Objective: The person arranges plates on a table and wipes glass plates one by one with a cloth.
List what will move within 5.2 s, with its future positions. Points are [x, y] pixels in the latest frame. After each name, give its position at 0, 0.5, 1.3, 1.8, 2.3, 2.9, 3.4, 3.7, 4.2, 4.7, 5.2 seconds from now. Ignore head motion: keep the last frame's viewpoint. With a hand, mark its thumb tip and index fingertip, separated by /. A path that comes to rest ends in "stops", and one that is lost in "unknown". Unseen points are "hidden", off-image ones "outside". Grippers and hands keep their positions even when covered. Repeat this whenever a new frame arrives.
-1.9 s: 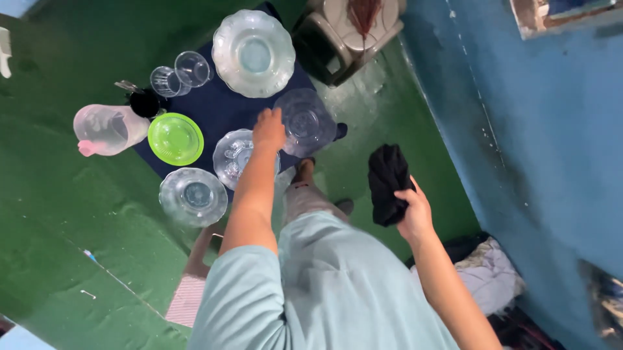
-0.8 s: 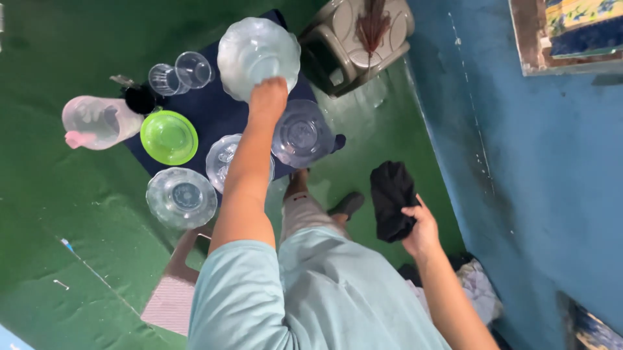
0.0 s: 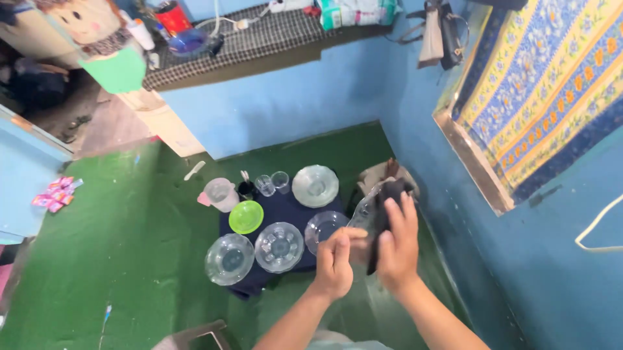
black cloth: [385, 216] [261, 284] [202, 282] [278, 296] [279, 308] [290, 280] [258, 290] [267, 306] [299, 275] [311, 281] [273, 298]
clear scalloped glass plate: [369, 222] [259, 244] [200, 301] [243, 312] [287, 297] [264, 274] [268, 281] [269, 272] [299, 282] [283, 287] [284, 291]
left hand: [343, 239]/[360, 239] [226, 269]/[253, 262] [203, 334]/[208, 319] outside/[231, 320] [304, 340]/[294, 318] [237, 309]/[249, 278] [265, 309]/[272, 287] [238, 289]/[250, 268] [290, 316]/[295, 289] [264, 312]/[273, 287] [284, 313]/[291, 307]
right hand: [388, 233]/[390, 204] [265, 313]/[253, 302] [211, 314]/[195, 282] [289, 326]/[277, 295] [298, 333]/[279, 329] [293, 314]/[288, 284] [268, 312]/[251, 295] [275, 330]/[258, 317] [305, 289]/[298, 261] [312, 303]/[317, 271] [280, 330]/[266, 311]

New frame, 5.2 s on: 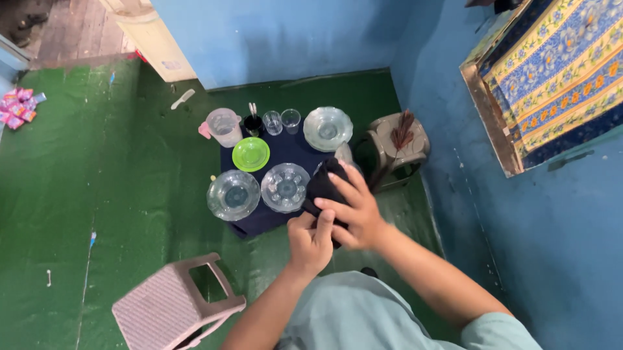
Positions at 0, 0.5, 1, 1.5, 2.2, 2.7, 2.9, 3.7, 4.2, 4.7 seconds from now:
black cloth: [324, 190] [354, 183] [351, 183] [323, 200] [376, 192] [400, 165] [356, 161] [320, 172] [297, 184] [336, 181]
clear scalloped glass plate: [333, 187] [336, 181] [346, 191] [329, 202] [341, 199] [323, 183] [341, 185] [324, 175] [338, 189] [323, 187]
left hand: [330, 209]/[334, 206] [314, 204]/[324, 185] [330, 223]/[334, 200] [316, 215]/[325, 212] [346, 276]/[353, 242] [273, 217]/[278, 175] [305, 217]/[305, 178] [291, 203]/[288, 173] [301, 208]/[313, 186] [292, 203]/[293, 178]
right hand: [328, 223]/[319, 200] [354, 196]/[360, 162] [355, 198]/[354, 163] [330, 224]/[320, 204] [390, 181]/[362, 165] [388, 175]/[398, 153] [348, 200]/[351, 162] [321, 216]/[315, 181] [316, 216]/[299, 187] [338, 222]/[329, 192]

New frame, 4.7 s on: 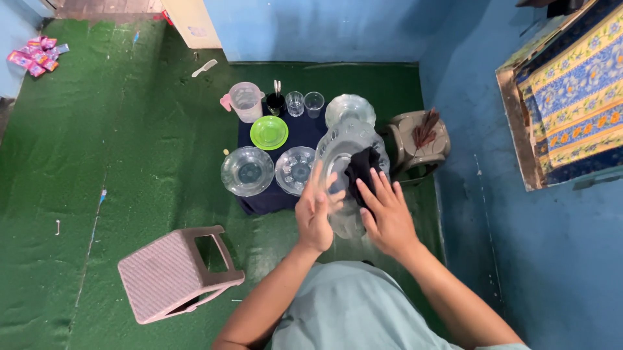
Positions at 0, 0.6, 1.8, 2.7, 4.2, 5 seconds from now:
black cloth: [363, 173] [345, 186] [340, 178] [348, 184] [327, 186] [355, 165]
clear scalloped glass plate: [350, 178] [369, 188] [353, 182] [344, 185] [349, 190] [346, 194]
left hand: [319, 191]/[320, 165] [338, 202]/[342, 178] [325, 200]/[322, 176] [319, 192]/[317, 172] [319, 191]/[326, 177] [314, 188]/[322, 175]
right hand: [360, 215]/[355, 183] [352, 225]/[348, 192] [343, 212]/[339, 180] [342, 222]/[343, 191] [334, 228]/[325, 197] [345, 202]/[347, 171]

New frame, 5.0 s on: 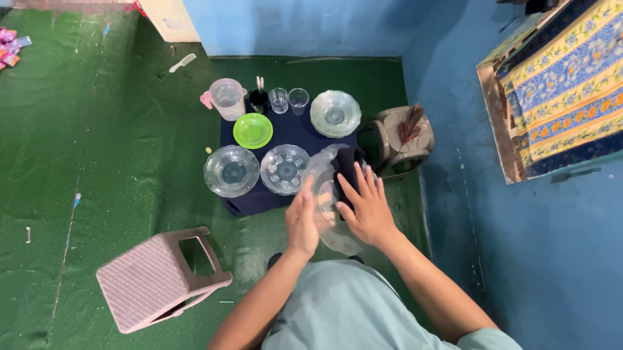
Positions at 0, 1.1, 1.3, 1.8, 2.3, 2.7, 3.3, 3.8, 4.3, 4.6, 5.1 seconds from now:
black cloth: [347, 170] [344, 193] [324, 199] [324, 194] [311, 193] [322, 192] [374, 204] [376, 196] [370, 234] [425, 230] [383, 238]
clear scalloped glass plate: [338, 199] [342, 213] [342, 208] [331, 200] [304, 202] [311, 223] [364, 239] [383, 240] [357, 212] [395, 236] [396, 213]
left hand: [305, 194]/[313, 180] [315, 205]/[318, 195] [317, 202]/[321, 190] [306, 191]/[303, 177] [282, 192]/[285, 181] [289, 209]/[296, 200] [345, 229]/[343, 213] [359, 228]/[356, 209] [316, 183]/[327, 185] [331, 218]/[350, 188] [344, 229]/[364, 217]
right hand: [337, 207]/[339, 177] [340, 227]/[337, 197] [330, 240]/[321, 205] [325, 227]/[322, 201] [302, 224]/[306, 199] [309, 220]/[316, 193] [358, 235]/[368, 205] [361, 229]/[369, 199] [382, 258]/[375, 240] [428, 256]/[439, 227] [379, 297]/[397, 250]

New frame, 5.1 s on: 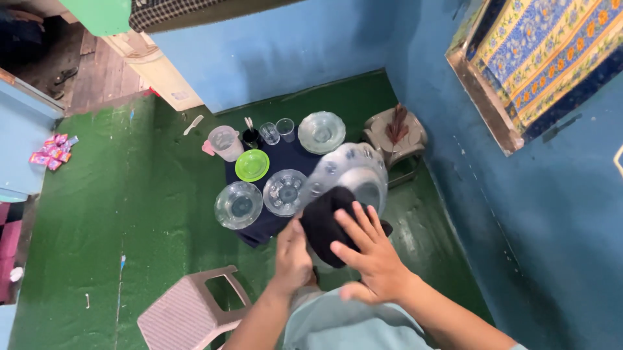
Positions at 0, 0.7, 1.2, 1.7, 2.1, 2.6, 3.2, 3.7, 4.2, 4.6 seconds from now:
black cloth: [329, 222] [333, 187] [323, 213] [355, 200] [364, 199] [345, 216] [335, 204] [339, 208] [309, 206] [317, 208]
clear scalloped glass plate: [344, 199] [338, 198] [327, 189] [344, 215] [349, 223] [331, 208] [328, 216] [308, 202] [319, 214] [316, 221]
left hand: [296, 223]/[319, 210] [316, 218]/[335, 209] [285, 195]/[312, 185] [321, 242]/[335, 224] [332, 241]/[342, 226] [303, 226]/[318, 209] [314, 235]/[321, 221] [276, 210]/[291, 196] [304, 219]/[318, 226] [314, 215]/[324, 210]
right hand: [341, 278]/[340, 229] [337, 225]/[329, 197] [324, 237]/[321, 218] [349, 215]/[354, 184] [360, 213]/[361, 183] [345, 236]/[345, 205] [339, 207]/[336, 184] [335, 230]/[337, 201] [317, 226]/[307, 203] [326, 220]/[318, 200]

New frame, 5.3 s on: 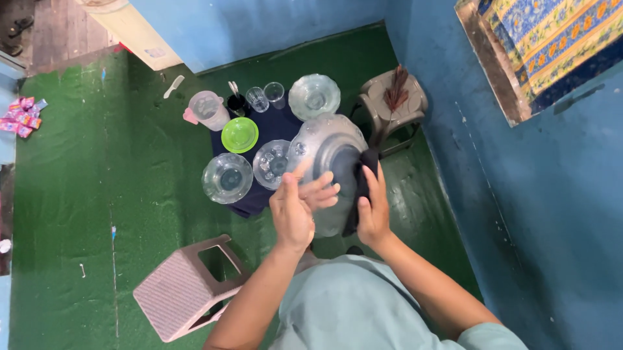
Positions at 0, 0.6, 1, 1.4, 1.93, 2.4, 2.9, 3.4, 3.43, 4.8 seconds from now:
black cloth: [363, 180] [339, 167] [357, 193] [380, 165] [416, 175] [333, 183] [341, 154] [361, 155] [363, 156] [349, 165]
clear scalloped glass plate: [328, 173] [346, 178] [351, 169] [380, 202] [352, 194] [356, 176] [362, 185] [339, 160] [340, 161] [342, 169]
left hand: [285, 177]/[308, 163] [336, 184]/[341, 196] [343, 189]/[345, 169] [376, 281]/[387, 235] [284, 206]/[309, 168] [310, 191]/[327, 175] [321, 183]/[333, 163] [303, 173]/[308, 145] [304, 173]/[309, 145] [308, 171]/[313, 150]
right hand: [359, 202]/[362, 172] [342, 196]/[335, 173] [368, 170]/[361, 154] [431, 150]/[371, 158] [413, 177]/[416, 150] [326, 226]/[313, 190] [346, 174]/[333, 150] [358, 185]/[354, 152] [356, 187]/[352, 155] [345, 202]/[344, 171]

